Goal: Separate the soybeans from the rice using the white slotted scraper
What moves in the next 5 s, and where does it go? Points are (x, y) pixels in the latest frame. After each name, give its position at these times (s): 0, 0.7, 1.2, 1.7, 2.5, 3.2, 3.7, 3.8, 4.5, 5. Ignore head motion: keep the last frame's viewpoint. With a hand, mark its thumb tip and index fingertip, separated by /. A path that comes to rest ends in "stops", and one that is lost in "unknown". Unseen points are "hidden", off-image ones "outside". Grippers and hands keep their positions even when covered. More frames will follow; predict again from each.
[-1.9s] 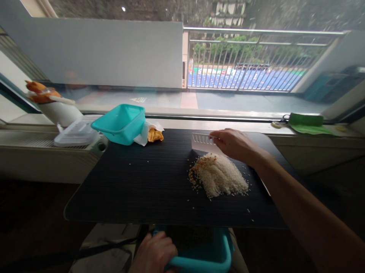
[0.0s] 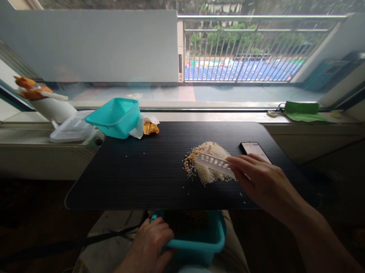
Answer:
white slotted scraper: (216, 165) (227, 145) (216, 144) (187, 132) (201, 130) (213, 132) (193, 130) (189, 129) (173, 148) (199, 129)
left hand: (164, 249)/(169, 250) (164, 247)/(169, 250) (162, 246)/(168, 248) (162, 245)/(166, 248) (166, 244)/(170, 246) (162, 242)/(169, 243) stops
right hand: (234, 167)/(225, 169) (235, 134)/(231, 136) (222, 133)/(217, 134) (198, 129)/(192, 129) (216, 127)/(209, 129) (219, 125)/(215, 128) (198, 126)/(194, 129) (195, 127)/(191, 130) (185, 141)/(179, 145) (206, 122)/(202, 125)

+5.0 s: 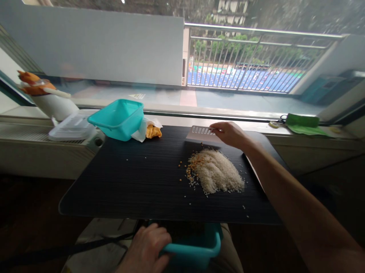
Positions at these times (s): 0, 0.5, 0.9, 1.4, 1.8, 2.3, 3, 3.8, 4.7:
white slotted scraper: (204, 136) (189, 145) (180, 152) (200, 155) (217, 209) (211, 213) (247, 191) (245, 197) (222, 181)
teal plastic tub with dark contents: (185, 242) (184, 240) (182, 241) (186, 243) (191, 245) (186, 248) (193, 244) (196, 245) (188, 245)
left hand: (160, 254)/(166, 254) (159, 248)/(165, 251) (158, 250)/(163, 253) (162, 253)/(166, 256) (166, 259)/(169, 262) (158, 258)/(166, 259) (165, 257)/(173, 260) (168, 254)/(174, 259) (160, 257)/(167, 258)
right hand: (212, 130)/(206, 132) (201, 141)/(194, 143) (192, 146)/(185, 148) (219, 161)/(208, 159) (239, 214)/(228, 211) (225, 203)/(218, 203) (260, 184)/(254, 183) (258, 189)/(249, 187) (233, 173)/(225, 172)

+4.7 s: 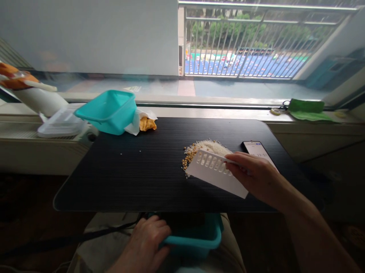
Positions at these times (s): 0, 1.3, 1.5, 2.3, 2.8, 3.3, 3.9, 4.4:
white slotted scraper: (218, 172) (239, 156) (237, 156) (235, 162) (229, 151) (247, 142) (237, 142) (229, 140)
right hand: (229, 163)/(221, 162) (252, 147)/(247, 147) (249, 146)/(245, 146) (245, 149)/(239, 149) (237, 136)/(233, 137) (255, 127)/(251, 130) (242, 125)/(239, 131) (233, 123)/(230, 130)

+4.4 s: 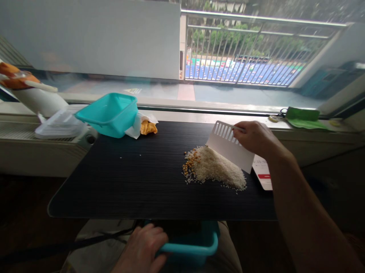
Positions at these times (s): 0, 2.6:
white slotted scraper: (230, 146) (227, 154)

